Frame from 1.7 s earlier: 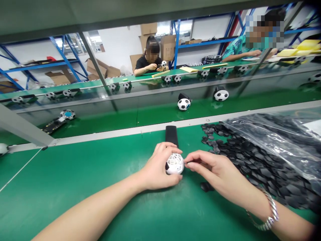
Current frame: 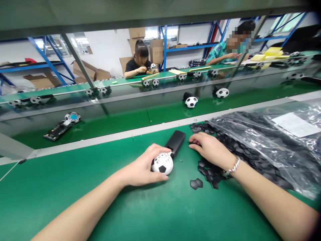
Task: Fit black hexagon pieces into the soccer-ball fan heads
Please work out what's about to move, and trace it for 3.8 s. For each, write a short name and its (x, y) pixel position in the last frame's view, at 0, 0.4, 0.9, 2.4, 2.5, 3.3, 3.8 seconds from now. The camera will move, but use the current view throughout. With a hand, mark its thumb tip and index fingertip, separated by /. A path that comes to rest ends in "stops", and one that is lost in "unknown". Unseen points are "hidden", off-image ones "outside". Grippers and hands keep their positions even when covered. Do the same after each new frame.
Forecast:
soccer-ball fan with black handle: (165, 159) (161, 152) (171, 151) (162, 156) (162, 156) (159, 156) (157, 160)
black hexagon piece: (162, 169) (152, 160) (157, 161) (152, 163) stops
black hexagon piece: hidden (191, 148) (190, 148) hidden (172, 161) (165, 164) (164, 164)
left hand: (169, 181)/(174, 154) (164, 167)/(164, 146) (170, 173)/(165, 147) (159, 174)/(164, 149) (163, 175)/(163, 148) (165, 171)/(166, 150) (163, 170)/(166, 150)
right hand: (193, 143)/(192, 144) (195, 148)/(196, 150) (191, 146)/(191, 146) unknown

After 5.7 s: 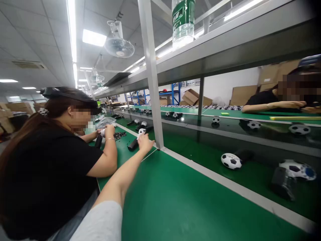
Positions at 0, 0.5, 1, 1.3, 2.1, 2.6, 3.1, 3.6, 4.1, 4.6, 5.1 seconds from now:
soccer-ball fan with black handle: (139, 136) (167, 154) (221, 191) outside outside outside outside outside outside outside outside

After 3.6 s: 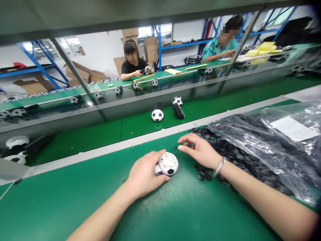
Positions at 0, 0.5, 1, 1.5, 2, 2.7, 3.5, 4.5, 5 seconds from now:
black hexagon piece: (171, 171) (161, 169) (160, 169) (159, 169) (160, 171) hidden hidden hidden hidden
black hexagon piece: hidden hidden (176, 169) (171, 169) (171, 168) (165, 174) (160, 174) stops
left hand: (166, 175)/(167, 151) (152, 165)/(168, 149) (155, 166)/(169, 150) (174, 174)/(168, 151) (173, 172)/(168, 153) (167, 177)/(176, 160) (167, 178)/(174, 160) (174, 176)/(175, 161) (173, 179)/(175, 161)
right hand: (180, 148)/(178, 145) (190, 139)/(186, 139) (178, 168)/(175, 170) (175, 168)/(172, 170) (174, 160)/(170, 154) (192, 148)/(185, 146) (177, 169)/(173, 169) (172, 169)/(175, 171) (178, 169)/(176, 172)

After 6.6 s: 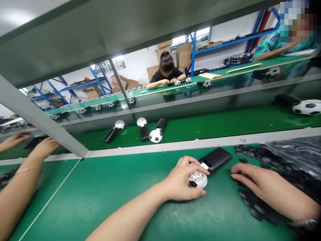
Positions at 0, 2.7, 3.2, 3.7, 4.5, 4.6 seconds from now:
soccer-ball fan with black handle: (201, 175) (209, 125) stops
soccer-ball fan with black handle: (142, 126) (174, 118) (215, 164) (221, 176) (215, 174) (215, 174)
black hexagon piece: hidden hidden hidden (237, 178) (216, 183) (215, 182)
left hand: (208, 197)/(210, 176) (181, 122)/(176, 119) (187, 189)/(193, 154) (201, 187)/(216, 160) (214, 187)/(207, 159) (214, 186)/(207, 159)

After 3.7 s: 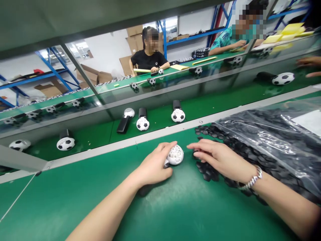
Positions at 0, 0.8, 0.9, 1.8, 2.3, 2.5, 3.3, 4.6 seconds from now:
black hexagon piece: (195, 154) (179, 163) (179, 162) (169, 166) (170, 164) (169, 163) (169, 166) hidden
black hexagon piece: hidden hidden hidden hidden (186, 160) (182, 167) (180, 167) (167, 168)
left hand: (169, 169)/(179, 143) (179, 167)/(174, 144) (179, 166)/(174, 144) (160, 161)/(178, 146) (165, 158)/(178, 145) (169, 164)/(178, 145) (183, 170)/(179, 148) (179, 176)/(184, 155)
right hand: (196, 151)/(189, 150) (180, 161)/(184, 163) (181, 160)/(184, 158) (197, 155)/(194, 157) (190, 158)/(188, 161) (186, 164)/(182, 169) (179, 165)/(177, 153) (188, 164)/(184, 167)

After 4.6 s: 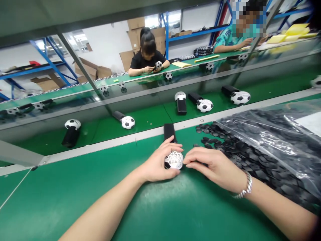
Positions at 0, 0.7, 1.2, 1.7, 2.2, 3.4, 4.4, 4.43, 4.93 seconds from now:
black hexagon piece: hidden hidden hidden hidden hidden hidden (192, 149) (192, 149) (181, 156)
left hand: (179, 174)/(185, 153) (182, 171)/(185, 152) (184, 170)/(184, 150) (181, 168)/(184, 150) (183, 169)/(185, 147) (185, 175)/(181, 152) (171, 170)/(177, 149) (170, 168)/(176, 148) (173, 166)/(177, 146)
right hand: (189, 162)/(184, 165) (181, 163)/(183, 167) (182, 163)/(186, 164) (180, 161)/(184, 158) (182, 161)/(184, 154) (199, 142)/(199, 141) (194, 149)/(188, 146) (194, 150)/(187, 146) (186, 158)/(179, 158)

